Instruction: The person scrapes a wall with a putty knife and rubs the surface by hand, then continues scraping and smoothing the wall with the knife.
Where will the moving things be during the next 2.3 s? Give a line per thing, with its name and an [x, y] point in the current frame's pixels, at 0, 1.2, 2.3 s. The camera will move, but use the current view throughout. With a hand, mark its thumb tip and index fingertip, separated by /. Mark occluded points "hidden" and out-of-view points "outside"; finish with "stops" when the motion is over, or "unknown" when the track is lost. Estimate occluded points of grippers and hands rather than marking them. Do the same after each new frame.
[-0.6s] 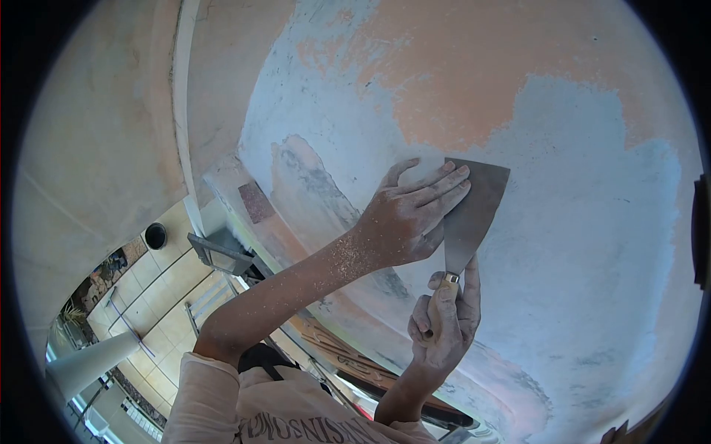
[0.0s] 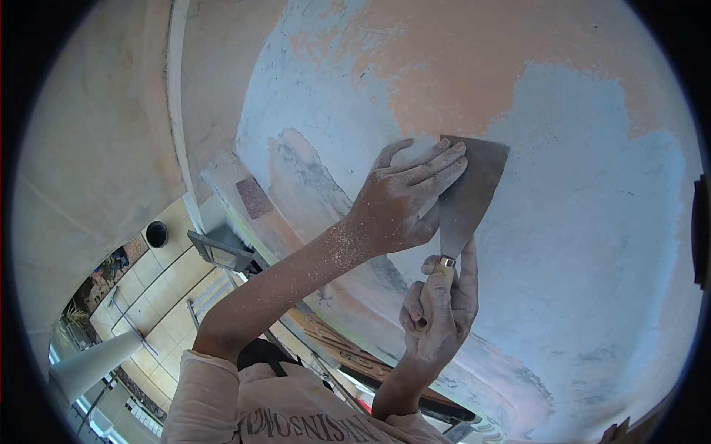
left hand: [434, 202]/[463, 169] [424, 194]/[451, 160] [433, 197]/[466, 164]

